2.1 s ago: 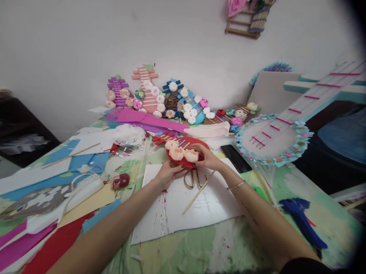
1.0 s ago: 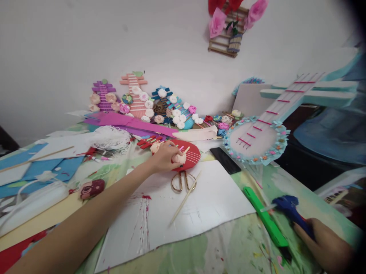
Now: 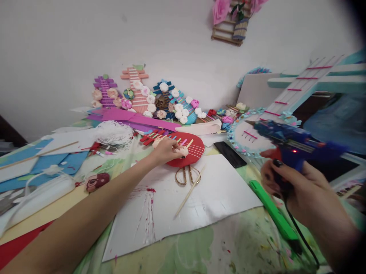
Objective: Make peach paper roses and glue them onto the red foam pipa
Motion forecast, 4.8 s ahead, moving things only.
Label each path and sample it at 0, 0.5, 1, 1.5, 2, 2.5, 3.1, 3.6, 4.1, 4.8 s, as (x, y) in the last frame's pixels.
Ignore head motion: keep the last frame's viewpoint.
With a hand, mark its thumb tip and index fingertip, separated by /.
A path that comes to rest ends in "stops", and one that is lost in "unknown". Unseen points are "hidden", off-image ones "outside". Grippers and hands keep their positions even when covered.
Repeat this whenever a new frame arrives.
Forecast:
red foam pipa: (182, 146) (182, 146) (182, 146) (182, 146) (185, 134) (192, 120) (187, 142) stops
blue hot glue gun: (252, 173) (217, 152) (220, 152) (210, 145) (215, 146) (222, 148) (214, 150) (210, 154) (206, 158) (197, 161)
peach paper rose: (183, 151) (182, 152) (182, 153) (183, 153) (184, 150) (187, 143) (182, 154) (182, 152) stops
left hand: (182, 155)/(177, 153) (182, 152)/(177, 154) (182, 157)/(179, 154) (182, 157)/(181, 153) (184, 154)/(183, 152) (187, 151)/(191, 143) (180, 156)/(181, 154) (177, 157)/(181, 156) (178, 154)/(178, 154) (177, 153)/(178, 152)

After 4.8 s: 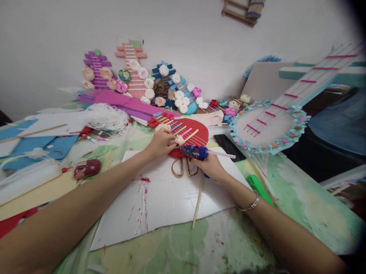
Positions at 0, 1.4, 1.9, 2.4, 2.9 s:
right hand: (193, 160)/(191, 155) (194, 161)/(193, 160) stops

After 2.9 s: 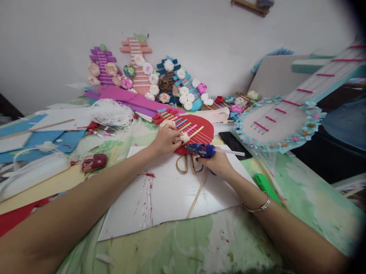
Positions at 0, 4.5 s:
left hand: (180, 140)/(181, 141) (214, 132)/(222, 118)

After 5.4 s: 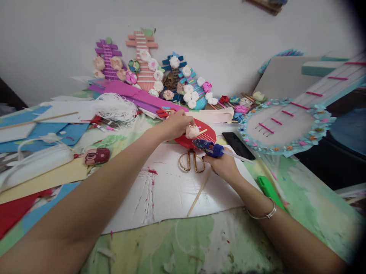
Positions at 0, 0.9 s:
left hand: (185, 127)/(192, 127) (180, 132)/(185, 137)

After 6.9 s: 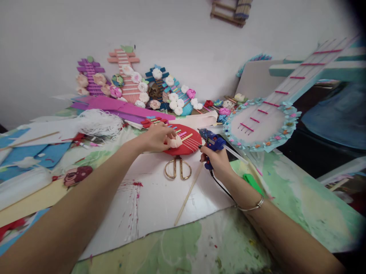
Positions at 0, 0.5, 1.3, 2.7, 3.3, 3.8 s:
red foam pipa: (180, 138) (180, 138) (177, 137) (183, 117) (204, 124) (207, 129)
blue hot glue gun: (213, 142) (212, 143) (215, 144) (210, 149) (206, 149) (203, 150)
peach paper rose: (175, 142) (176, 141) (176, 141) (171, 145) (184, 157) (188, 161)
left hand: (170, 145)/(175, 140) (173, 144)/(178, 133) (149, 129)/(146, 132) (158, 122)/(160, 112) (174, 133)/(178, 122) (178, 133)/(181, 122)
right hand: (201, 148)/(203, 150) (200, 148)/(203, 151) (202, 151)/(205, 151) (195, 154)/(201, 152) stops

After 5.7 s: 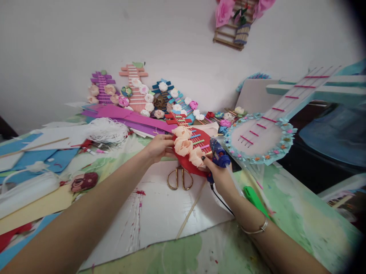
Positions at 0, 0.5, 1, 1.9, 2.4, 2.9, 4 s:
red foam pipa: (193, 145) (193, 144) (192, 144) (182, 151) (171, 156) stops
blue hot glue gun: hidden (219, 153) (220, 153) (218, 154) (208, 159) (214, 155) (205, 171)
peach paper rose: hidden (197, 156) (198, 155) (184, 158) (174, 163) (173, 159) (171, 161)
left hand: (182, 144)/(183, 140) (182, 144)/(184, 141) (180, 144)/(183, 141) (164, 155)/(167, 151) (152, 163)/(154, 158) (140, 154)/(138, 150) (166, 163)/(165, 162)

